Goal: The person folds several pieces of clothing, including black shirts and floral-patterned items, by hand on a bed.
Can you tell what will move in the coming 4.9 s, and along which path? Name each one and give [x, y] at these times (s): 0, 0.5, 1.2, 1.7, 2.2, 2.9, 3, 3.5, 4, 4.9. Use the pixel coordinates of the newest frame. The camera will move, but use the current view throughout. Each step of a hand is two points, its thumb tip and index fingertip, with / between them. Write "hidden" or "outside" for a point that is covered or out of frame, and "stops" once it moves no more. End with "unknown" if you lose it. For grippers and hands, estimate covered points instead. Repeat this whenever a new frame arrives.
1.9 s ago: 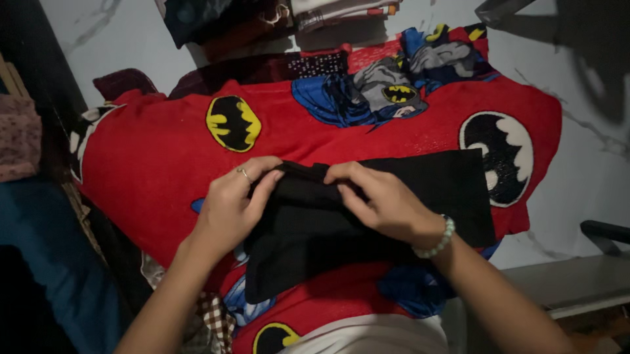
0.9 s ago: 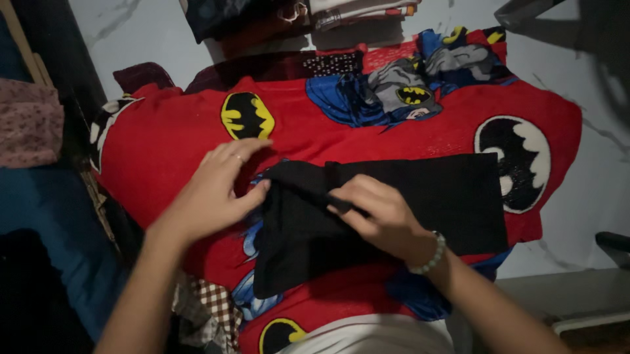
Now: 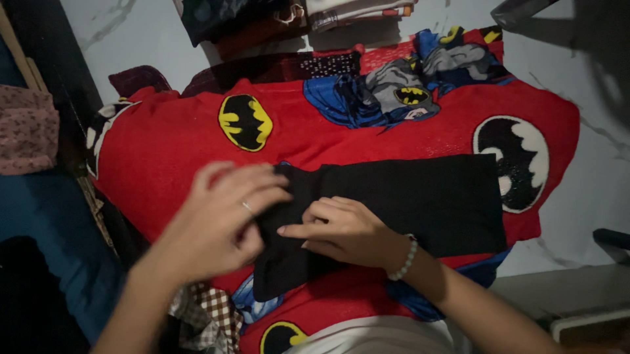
plain black shirt: [372, 214] [368, 215] [370, 217] [383, 208] [332, 212] [329, 218] [328, 218] [304, 211] [303, 225] [304, 165]
left hand: [253, 231]/[281, 196] [288, 204]/[284, 194] [283, 193]/[268, 177] [331, 194]/[327, 175] [398, 201]/[402, 191] [386, 204]/[369, 181] [376, 221]/[353, 185] [281, 213]/[287, 203] [271, 215]/[263, 195] [281, 191]/[287, 161]
right hand: [309, 248]/[284, 232] [329, 207]/[323, 174] [345, 200]/[349, 173] [486, 189]/[524, 174] [417, 216]/[419, 180] [412, 199]/[431, 178] [406, 202]/[421, 187] [289, 252]/[286, 196] [342, 213]/[344, 195] [286, 223]/[279, 164]

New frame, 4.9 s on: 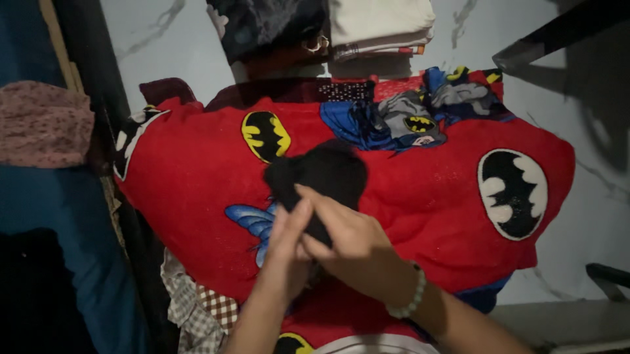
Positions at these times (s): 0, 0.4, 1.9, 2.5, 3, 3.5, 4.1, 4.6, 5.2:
plain black shirt: [320, 189] [308, 158] outside outside [247, 2] stops
left hand: [298, 211]/[302, 184] [268, 148]/[313, 136] outside outside [57, 157]/[38, 136] outside outside outside [26, 267]/outside
right hand: [303, 242]/[301, 186] [336, 138]/[344, 93] outside outside [167, 125]/[145, 98] [155, 175]/[124, 158] [156, 176]/[130, 154] [112, 235]/[85, 211] [138, 250]/[110, 234]

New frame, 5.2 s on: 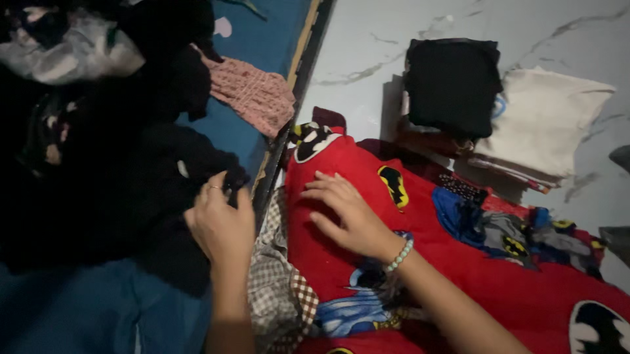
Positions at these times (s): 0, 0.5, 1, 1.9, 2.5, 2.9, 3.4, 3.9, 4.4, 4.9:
black garment with white trim: [187, 177] [375, 184] [530, 245] [438, 225] [439, 232] [466, 222] [472, 313] [457, 278] [432, 259] [521, 226]
left hand: [243, 185]/[225, 170] [502, 227]/[482, 199] [529, 195]/[502, 160] [389, 206]/[385, 195] [408, 203]/[414, 182] [413, 177]/[435, 166] [369, 228]/[391, 223] [420, 221]/[397, 210] [416, 190]/[414, 187] [470, 171]/[479, 154]
right hand: [312, 216]/[304, 195] [423, 230]/[453, 191] [599, 274]/[599, 251] [481, 264]/[495, 245] [506, 256]/[517, 241] [616, 312]/[616, 280] [601, 311]/[590, 295] [553, 275]/[570, 255] [495, 244]/[495, 237] outside

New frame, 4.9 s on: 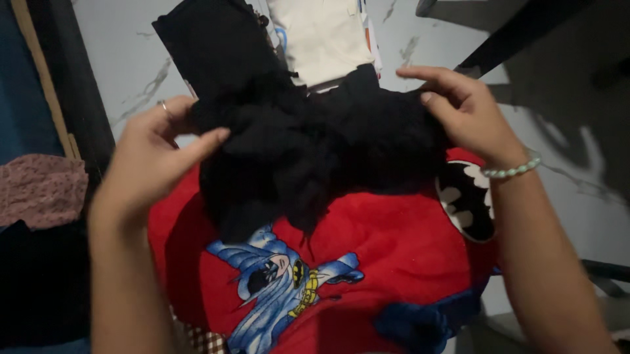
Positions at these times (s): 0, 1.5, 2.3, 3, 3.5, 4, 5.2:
black garment with white trim: [315, 148] [311, 167] [321, 198] [319, 207] [320, 208] [327, 197] [367, 218]
left hand: [220, 138]/[219, 115] [237, 234]/[251, 200] [280, 272]/[277, 254] [293, 314]/[286, 308] [263, 275]/[277, 246] [293, 243]/[304, 231] [343, 205]/[362, 187]
right hand: [427, 101]/[406, 80] [419, 191]/[413, 174] [391, 244]/[392, 230] [399, 276]/[384, 266] [396, 241]/[372, 224] [411, 208]/[397, 194] [405, 206]/[389, 155]

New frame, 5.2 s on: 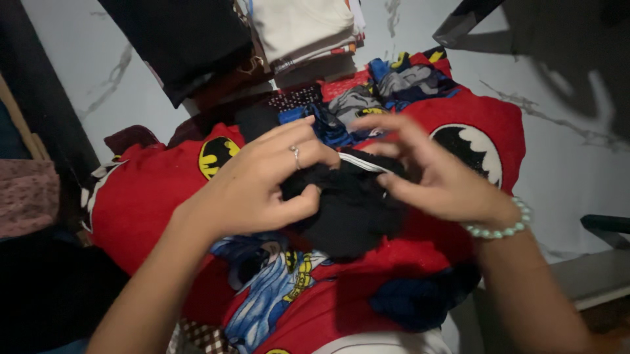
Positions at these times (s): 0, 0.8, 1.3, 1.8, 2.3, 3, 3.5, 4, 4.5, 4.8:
black garment with white trim: [340, 202] [315, 150] [381, 95] [390, 82] [351, 97] [332, 201] [315, 192] [313, 193] [317, 192] [308, 194]
left hand: [312, 189]/[331, 168] [284, 152]/[287, 117] [317, 155]/[302, 96] [302, 118]/[296, 105] [277, 115]/[270, 83] [323, 265]/[325, 220] [330, 232]/[332, 228] [298, 199]/[288, 198] [300, 200]/[287, 196] [286, 235]/[274, 197]
right hand: [381, 185]/[359, 130] [387, 152]/[403, 124] [403, 72]/[438, 36] [459, 30]/[481, 16] [441, 80]/[459, 19] [425, 286]/[376, 263] [350, 215]/[323, 157] [336, 163]/[340, 147] [314, 214]/[292, 189] [318, 223]/[298, 188]

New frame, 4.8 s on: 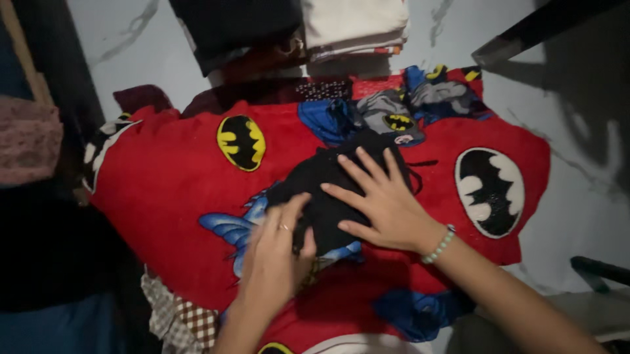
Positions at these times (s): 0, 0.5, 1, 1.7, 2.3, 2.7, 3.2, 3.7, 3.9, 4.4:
black garment with white trim: [337, 195] [353, 186] [354, 121] outside outside outside outside outside stops
left hand: [309, 233]/[304, 193] [314, 213]/[323, 193] [251, 115]/[237, 94] outside outside outside outside outside outside outside
right hand: [341, 226]/[327, 187] [363, 234]/[342, 191] [389, 110]/[372, 95] outside outside outside outside [117, 185]/[81, 160] [120, 183]/[87, 160] [132, 177]/[101, 154]

